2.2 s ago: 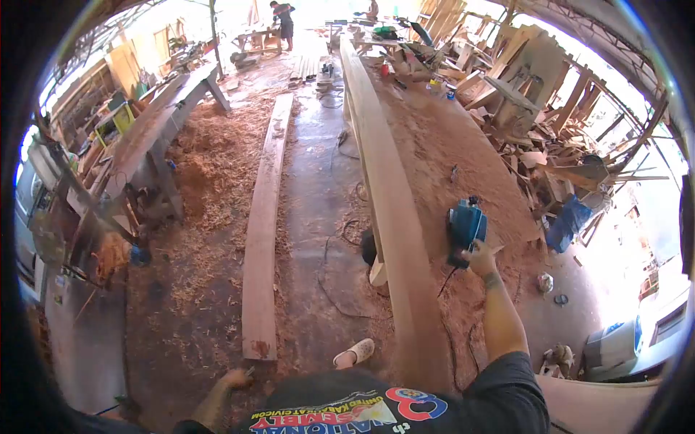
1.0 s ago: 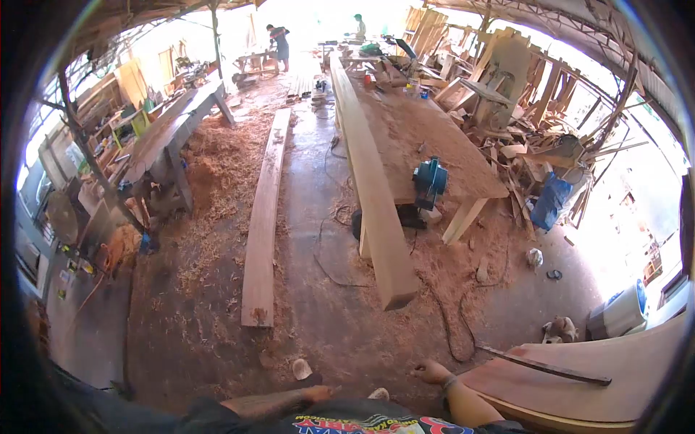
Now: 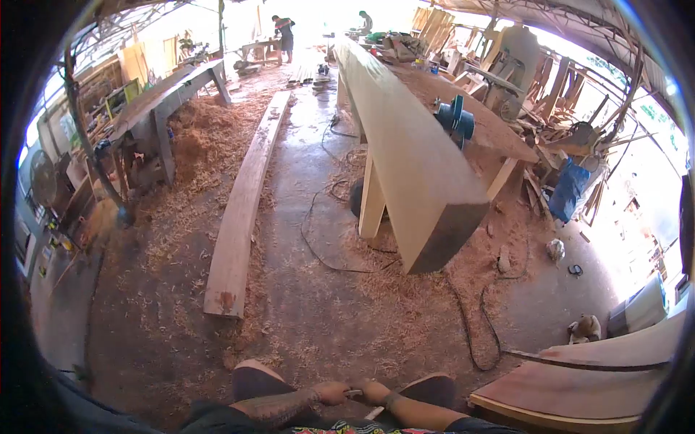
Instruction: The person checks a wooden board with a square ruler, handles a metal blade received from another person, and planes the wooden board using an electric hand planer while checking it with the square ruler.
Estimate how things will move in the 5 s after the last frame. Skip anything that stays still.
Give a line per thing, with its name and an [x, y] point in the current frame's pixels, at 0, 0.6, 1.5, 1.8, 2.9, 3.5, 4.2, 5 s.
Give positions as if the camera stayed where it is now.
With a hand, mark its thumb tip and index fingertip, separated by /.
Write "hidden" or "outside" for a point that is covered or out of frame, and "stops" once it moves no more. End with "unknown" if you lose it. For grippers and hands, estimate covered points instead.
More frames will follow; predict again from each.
metal square ruler with yellow handle: [354, 393] [351, 387] [349, 383] [349, 385] [346, 384] [345, 384] [346, 383] [339, 379]
left hand: [346, 400]/[348, 395] [342, 397]/[345, 388] [344, 395]/[344, 386] [344, 396]/[344, 387] [343, 396]/[342, 387] [343, 396]/[341, 388] [345, 394]/[343, 385] [334, 391]/[337, 388]

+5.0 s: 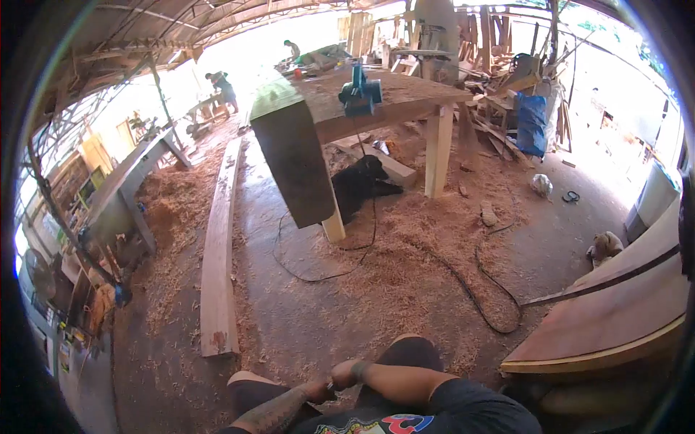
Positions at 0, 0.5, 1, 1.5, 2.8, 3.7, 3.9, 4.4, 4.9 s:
metal square ruler with yellow handle: [330, 385] [327, 388] [331, 387] [343, 387] [344, 386] [341, 385] [339, 385] [343, 391] [295, 384]
left hand: [332, 400]/[335, 396] [331, 399]/[331, 394] [340, 397]/[338, 390] [341, 401]/[338, 396] [339, 399]/[337, 395] [339, 399]/[336, 393] [341, 400]/[337, 394] [337, 406]/[335, 401] [292, 395]/[292, 397]
right hand: [340, 390]/[343, 386] [339, 391]/[341, 387] [341, 389]/[341, 386] [349, 390]/[350, 388] [350, 390]/[350, 387] [344, 390]/[342, 389] [344, 391]/[342, 389] [345, 397]/[344, 395] [354, 371]/[364, 361]

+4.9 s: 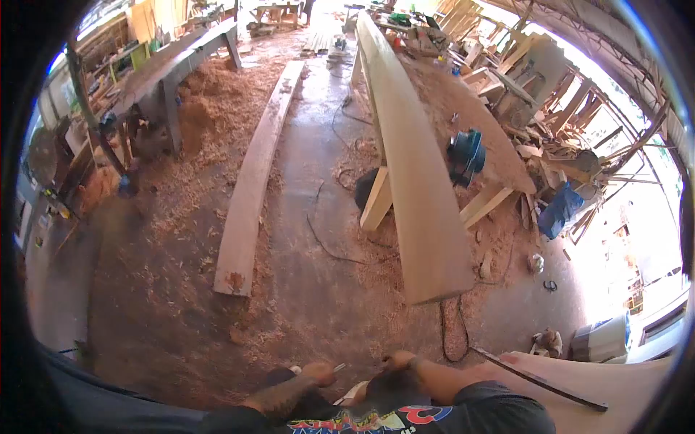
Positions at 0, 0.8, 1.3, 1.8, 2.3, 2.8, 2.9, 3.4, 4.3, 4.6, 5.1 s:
teal electric hand planer: [466, 155] [466, 154] [464, 157] [464, 227] [399, 343] [325, 240] [332, 185] [412, 104] [392, 63] [387, 56] [384, 50]
metal square ruler with yellow handle: [338, 368] hidden hidden [285, 327] [199, 322] [200, 329] [207, 312] [223, 254] [248, 175] hidden hidden
left hand: [337, 376]/[331, 375] [308, 370]/[299, 371] [316, 346]/[308, 347] [278, 335]/[273, 335] [206, 330]/[206, 331] [204, 340]/[203, 341] [211, 321]/[209, 325] [220, 261]/[224, 263] [244, 180]/[242, 184] [244, 143]/[242, 147] [294, 134]/[294, 140]
right hand: [381, 371]/[383, 363] [469, 148]/[476, 152] [470, 133]/[469, 135] [477, 215]/[478, 215] [397, 332]/[402, 330] [326, 206]/[329, 210] [342, 138]/[342, 142] [418, 64]/[418, 69] [395, 35]/[397, 42] [390, 28]/[393, 37] [388, 26]/[390, 32]

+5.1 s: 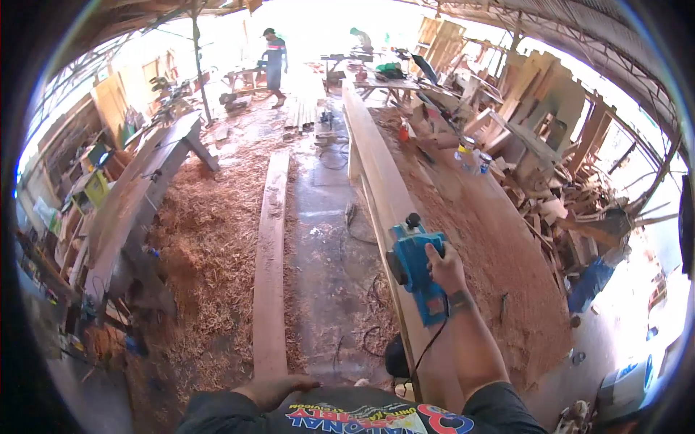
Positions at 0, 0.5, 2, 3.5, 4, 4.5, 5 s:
teal electric hand planer: [418, 268] [408, 230] [415, 223] stops
metal square ruler with yellow handle: hidden hidden [294, 239] [398, 182] stops
left hand: [314, 392]/[315, 390] [303, 362]/[303, 360] [288, 257]/[285, 262] [382, 194]/[383, 191] [375, 217]/[372, 211] [309, 312]/[303, 311] [352, 315]/[347, 315]
right hand: [430, 245]/[433, 252] [417, 206]/[422, 214] [425, 210]/[426, 224] [426, 214]/[427, 222] stops

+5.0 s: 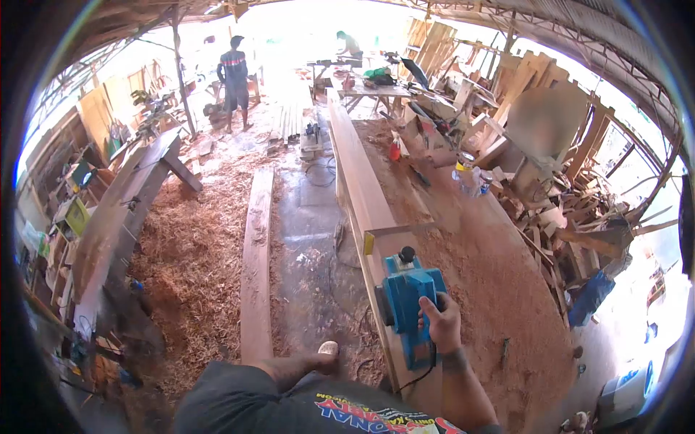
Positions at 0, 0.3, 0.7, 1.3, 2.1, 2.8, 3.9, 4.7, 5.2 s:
teal electric hand planer: [413, 304] [413, 305] [415, 301] [414, 290] [413, 281] [373, 190] [403, 267] [372, 185] [436, 370]
metal square ruler with yellow handle: [389, 231] [389, 231] [389, 231] [391, 231] [293, 260] [309, 291] [327, 335] [299, 322] [340, 366]
left hand: [340, 373]/[334, 371] [325, 384]/[322, 382] [330, 319]/[328, 320] [371, 242]/[368, 240] [294, 276]/[294, 278] [296, 309]/[295, 308] [313, 347]/[308, 347] [285, 340]/[279, 341] [320, 377]/[314, 373]
right hand: [425, 298]/[425, 303] [431, 300]/[429, 303] [433, 299]/[430, 302] [433, 292]/[427, 297] [424, 283]/[422, 295] [373, 166]/[375, 178] [415, 256]/[415, 270] [373, 155]/[373, 170] [453, 367]/[450, 375]

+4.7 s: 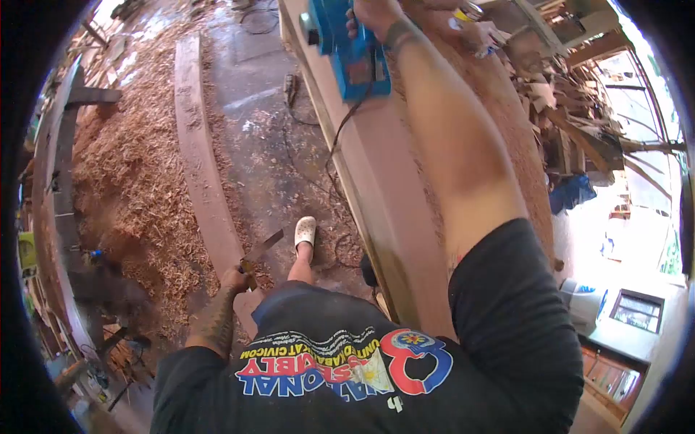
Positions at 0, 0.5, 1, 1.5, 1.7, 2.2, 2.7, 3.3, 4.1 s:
teal electric hand planer: [345, 38] [456, 366] [459, 386] [406, 184] [406, 166] [461, 409] [458, 426] [460, 407] [436, 278]
metal square ruler with yellow handle: [262, 248] [331, 304] [338, 338] [301, 317] [299, 324] [359, 346] [380, 362] [356, 354] [314, 316]
left hand: [252, 273]/[246, 273] [303, 301]/[295, 297] [310, 326]/[302, 329] [283, 323]/[282, 320] [278, 330]/[274, 330] [326, 324]/[315, 326] [346, 343]/[334, 340] [327, 339]/[319, 338] [300, 310]/[291, 310]
right hand: outside/[348, 12] [476, 368]/[468, 365] [473, 398]/[467, 389] [424, 126]/[416, 153] [414, 109]/[408, 129] [472, 421]/[467, 414] outside [475, 409]/[467, 404] [467, 255]/[450, 258]

